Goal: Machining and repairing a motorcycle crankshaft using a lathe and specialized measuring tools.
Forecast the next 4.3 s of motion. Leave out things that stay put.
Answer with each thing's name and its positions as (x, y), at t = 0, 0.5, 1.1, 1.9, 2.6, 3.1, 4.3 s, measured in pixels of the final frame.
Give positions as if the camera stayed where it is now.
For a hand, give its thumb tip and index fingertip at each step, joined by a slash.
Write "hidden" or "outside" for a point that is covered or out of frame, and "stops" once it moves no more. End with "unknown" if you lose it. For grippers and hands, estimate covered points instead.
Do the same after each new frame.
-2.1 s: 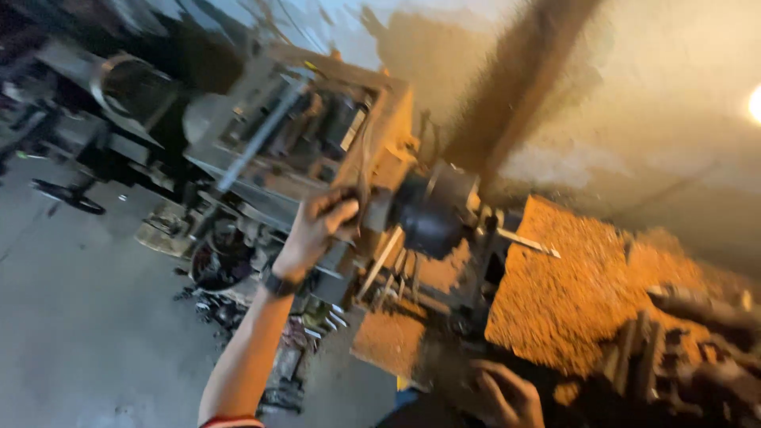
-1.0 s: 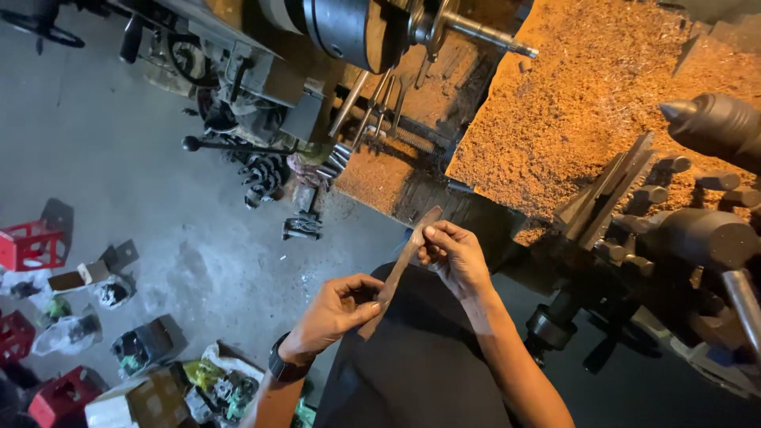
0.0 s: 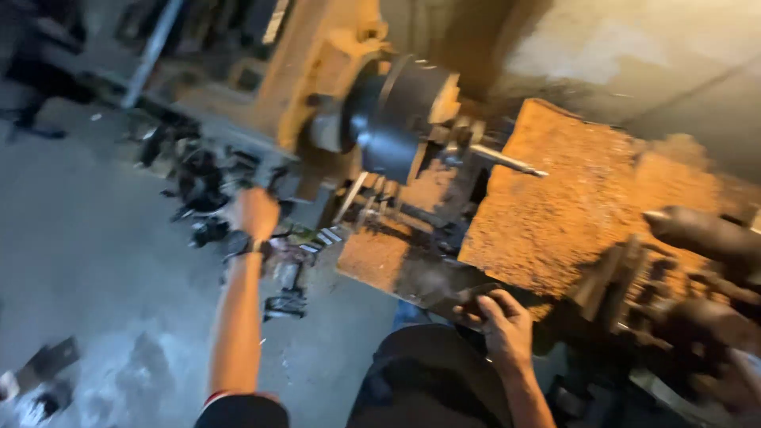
brown emery cloth strip: (473, 311) (491, 292) (515, 245) (504, 190) (498, 187) (500, 191) (504, 195)
lathe lever with black ball knob: (247, 218) (257, 249) stops
left hand: (270, 192)/(259, 192) (337, 232)/(321, 253) (500, 255)/(503, 256) (498, 191)/(506, 190) (496, 195)/(500, 196) (497, 199)/(503, 196) (499, 210)/(500, 206)
right hand: (484, 296)/(477, 295) (490, 297)/(487, 294) (540, 264)/(544, 248) (508, 185)/(514, 162) (509, 179)/(504, 171) (507, 180)/(503, 171) (510, 172)/(512, 167)

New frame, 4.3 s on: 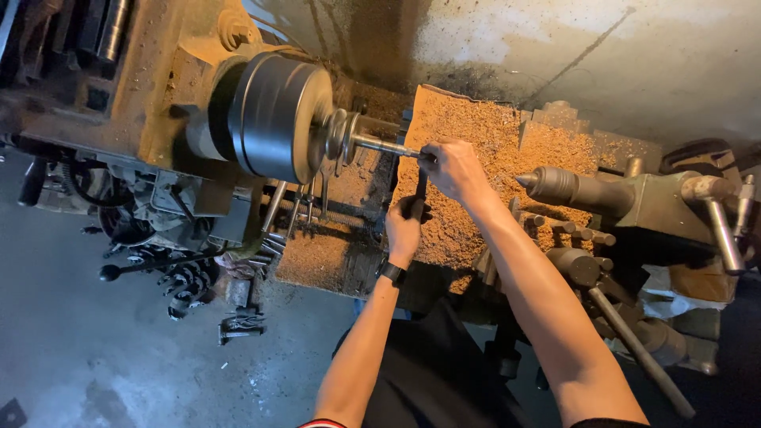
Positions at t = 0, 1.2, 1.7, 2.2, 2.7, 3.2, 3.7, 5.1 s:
brown emery cloth strip: (422, 184) (422, 184) (421, 183) (421, 186) (426, 186) (432, 172) (421, 172) (410, 168)
left hand: (420, 200)/(422, 196) (420, 204)/(421, 199) (419, 205)/(421, 200) (420, 205)/(420, 199) (428, 199)/(424, 191) (427, 182)/(431, 176) (420, 175)/(425, 174) unknown
right hand: (423, 161)/(425, 156) (429, 159)/(438, 163) (426, 158)/(438, 161) (434, 154)/(440, 162) (434, 162)/(437, 164) (438, 170)/(437, 155) (426, 169)/(427, 155) (423, 155)/(422, 157)

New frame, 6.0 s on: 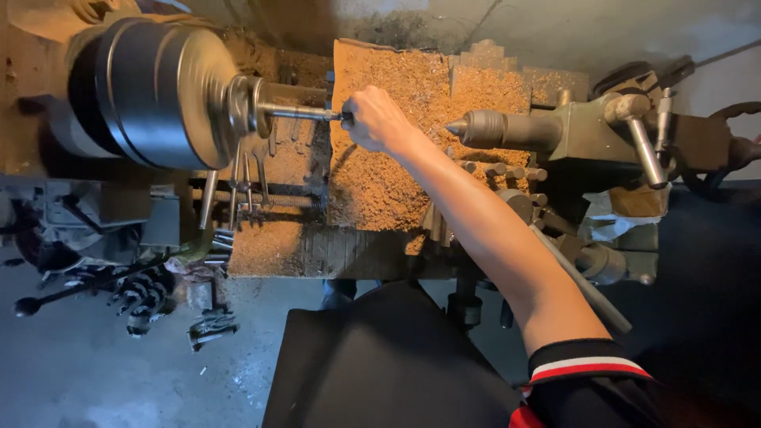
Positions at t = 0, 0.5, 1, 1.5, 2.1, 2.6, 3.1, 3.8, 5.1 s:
brown emery cloth strip: (347, 150) (338, 155) (343, 142) (354, 142) (386, 148) (379, 149) (380, 148) (388, 116) (350, 146)
right hand: (353, 123)/(355, 123) (348, 128)/(346, 125) (345, 129)/(350, 129) (358, 135)/(361, 132) (404, 85)/(407, 85) (392, 86)/(408, 99) (385, 92)/(403, 92) (390, 95)/(384, 89) (357, 140)/(353, 130)

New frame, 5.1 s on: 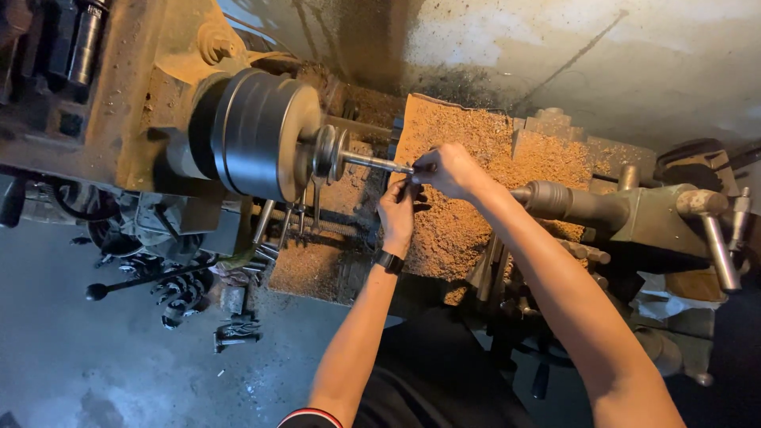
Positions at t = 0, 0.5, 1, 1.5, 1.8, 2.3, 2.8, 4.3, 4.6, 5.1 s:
right hand: (418, 179)/(415, 169) (418, 173)/(414, 171) (419, 172)/(424, 173) (420, 174)/(424, 173) (422, 173)/(428, 173) (429, 171)/(435, 175) (428, 177)/(430, 173) (428, 173)/(428, 172) stops

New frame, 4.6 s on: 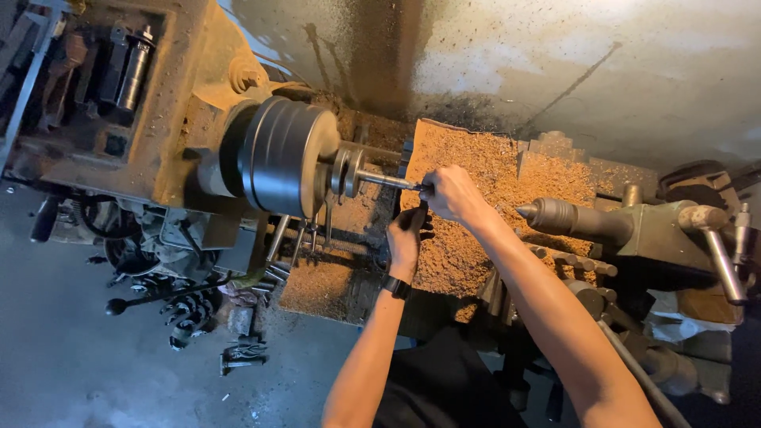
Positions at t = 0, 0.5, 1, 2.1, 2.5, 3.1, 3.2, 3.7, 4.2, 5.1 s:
brown emery cloth strip: (422, 208) (422, 209) (424, 209) (437, 221) (421, 207) (420, 204) (421, 204) (418, 207) stops
left hand: (421, 210)/(425, 207) (419, 211)/(421, 207) (421, 213)/(425, 208) (434, 223)/(436, 213) (420, 210)/(424, 203) (419, 205)/(423, 199) (418, 205)/(423, 199) (418, 208)/(422, 203) (419, 213)/(420, 205) (421, 216)/(421, 207)
right hand: (430, 190)/(432, 193) (434, 190)/(434, 193) (437, 192)/(437, 189) (450, 216)/(443, 197) (427, 195)/(424, 184) (424, 198)/(418, 188) (425, 198)/(417, 189) (423, 194)/(418, 186) (422, 195)/(425, 194) (430, 194)/(433, 196)

